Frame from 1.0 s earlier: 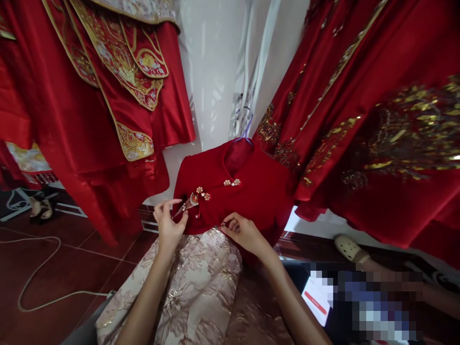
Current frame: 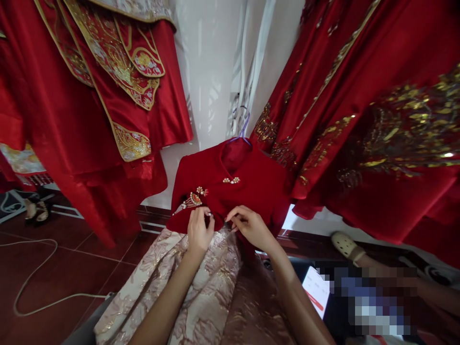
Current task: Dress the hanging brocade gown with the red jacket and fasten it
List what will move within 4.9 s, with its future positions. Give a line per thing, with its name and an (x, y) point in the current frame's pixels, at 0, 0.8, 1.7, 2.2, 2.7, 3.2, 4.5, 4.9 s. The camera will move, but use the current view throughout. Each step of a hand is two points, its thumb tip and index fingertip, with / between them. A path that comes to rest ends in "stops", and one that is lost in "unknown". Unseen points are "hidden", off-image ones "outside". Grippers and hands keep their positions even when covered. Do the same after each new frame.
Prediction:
left hand: (210, 218)/(211, 215) (209, 218)/(212, 210) (211, 217)/(214, 213) (210, 219)/(209, 212) (213, 219)/(214, 213) (214, 218)/(213, 218) (235, 188)/(234, 186) (234, 185)/(234, 184)
right hand: (232, 218)/(227, 221) (218, 214)/(213, 203) (218, 213)/(213, 202) (230, 215)/(224, 209) (220, 220)/(217, 209) (219, 219)/(214, 212) (248, 226)/(247, 232) (248, 229)/(243, 236)

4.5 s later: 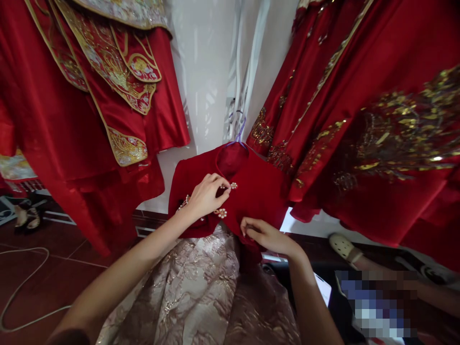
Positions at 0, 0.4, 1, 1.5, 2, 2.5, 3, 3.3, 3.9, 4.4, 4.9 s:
red jacket with floral clasps: (231, 196) (234, 199) (236, 203) (238, 168) (176, 210) stops
pale pink brocade gown: (201, 287) (201, 287) (201, 287) (201, 287) (208, 274) (213, 265) (208, 269) (206, 267) (207, 273) (208, 274) (207, 269)
left hand: (232, 192)/(231, 190) (231, 189)/(231, 188) (215, 174)/(223, 163) (187, 166)/(188, 157) (173, 209)/(179, 202) (209, 160)/(200, 169) (191, 165)/(185, 176) (185, 183)/(179, 195) (224, 185)/(219, 192) (235, 193)/(231, 199) (184, 177)/(184, 179)
right hand: (246, 231)/(245, 237) (246, 234)/(241, 241) (224, 165)/(241, 163) (267, 168)/(276, 177) unknown

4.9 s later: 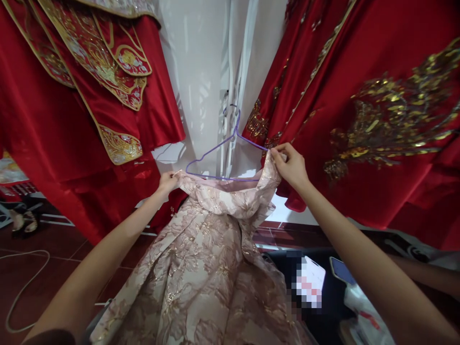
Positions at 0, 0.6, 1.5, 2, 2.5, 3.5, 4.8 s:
red jacket with floral clasps: (170, 210) (170, 210) (168, 195) (195, 182) (193, 171) (236, 169) (230, 192)
pale pink brocade gown: (207, 261) (206, 261) (204, 262) (207, 264) (205, 285) stops
left hand: (181, 173)/(181, 175) (189, 160)/(190, 161) (167, 171)/(166, 177) (226, 139)/(224, 144) (210, 148)/(211, 151) (210, 153)/(209, 157) (227, 179)/(229, 178)
right hand: (273, 151)/(273, 153) (271, 152)/(272, 155) (269, 154)/(270, 156) (270, 154)/(272, 160) (236, 162)/(239, 169) (288, 177)/(290, 168) (241, 179)/(237, 178)

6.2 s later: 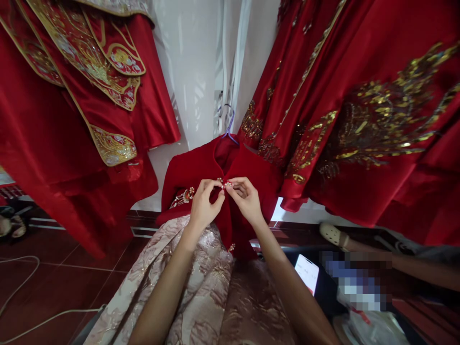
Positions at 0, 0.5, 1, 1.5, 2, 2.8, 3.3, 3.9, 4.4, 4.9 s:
left hand: (221, 192)/(224, 187) (223, 191)/(223, 187) (223, 193)/(223, 194) (215, 201)/(223, 189) (175, 207)/(174, 202) (212, 221)/(212, 219) (209, 215)/(216, 216) (210, 217)/(210, 212) (188, 202)/(183, 196) (186, 195)/(183, 192)
right hand: (228, 188)/(231, 183) (229, 188)/(228, 183) (226, 191)/(226, 181) (223, 202)/(232, 190) (235, 207)/(233, 208) (241, 205)/(237, 203) (225, 209)/(227, 207) (214, 217)/(215, 206) (218, 216)/(216, 211) (215, 216)/(217, 211)

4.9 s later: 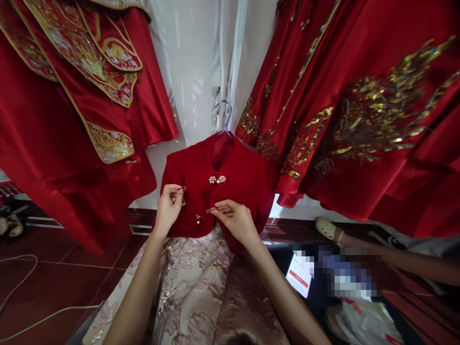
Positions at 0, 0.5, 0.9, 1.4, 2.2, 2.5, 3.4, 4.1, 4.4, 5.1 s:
left hand: (184, 192)/(182, 189) (185, 188)/(187, 190) (188, 194)/(188, 190) (189, 209)/(186, 204) (198, 223)/(197, 220) (200, 225)/(197, 221) (200, 222)/(200, 219) (199, 223)/(199, 216) (201, 224)/(198, 219) (201, 223)/(199, 220)
right hand: (213, 212)/(215, 208) (195, 191)/(197, 190) (194, 191)/(195, 189) (204, 203)/(198, 203) (213, 225)/(217, 220) (202, 222)/(203, 219) (205, 217)/(203, 213) (206, 215)/(206, 211) (207, 224)/(206, 215) (207, 219)/(204, 217)

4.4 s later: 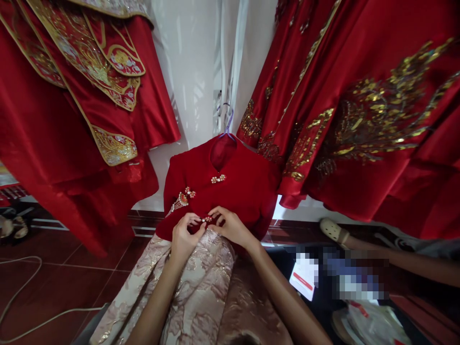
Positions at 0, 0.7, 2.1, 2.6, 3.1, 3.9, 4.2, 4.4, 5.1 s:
red jacket with floral clasps: (221, 191) (220, 190) (221, 192) (220, 192) (222, 193) (222, 193) (221, 194) (227, 183) (220, 168)
pale pink brocade gown: (199, 287) (199, 287) (199, 287) (199, 287) (199, 287) (199, 287) (199, 287) (199, 287) (202, 259)
left hand: (204, 225)/(200, 220) (204, 224)/(201, 222) (191, 194)/(193, 194) (198, 190)/(198, 199) (223, 185)/(221, 180) (221, 180)/(223, 179) (214, 179)/(218, 174) (196, 171)/(198, 151) unknown
right hand: (209, 225)/(209, 216) (209, 220)/(206, 218) (215, 224)/(213, 223) (223, 227)/(219, 228) (233, 236)/(232, 237) (220, 165)/(221, 157) (210, 162)/(232, 152) (222, 169)/(247, 163) (268, 158)/(269, 171)

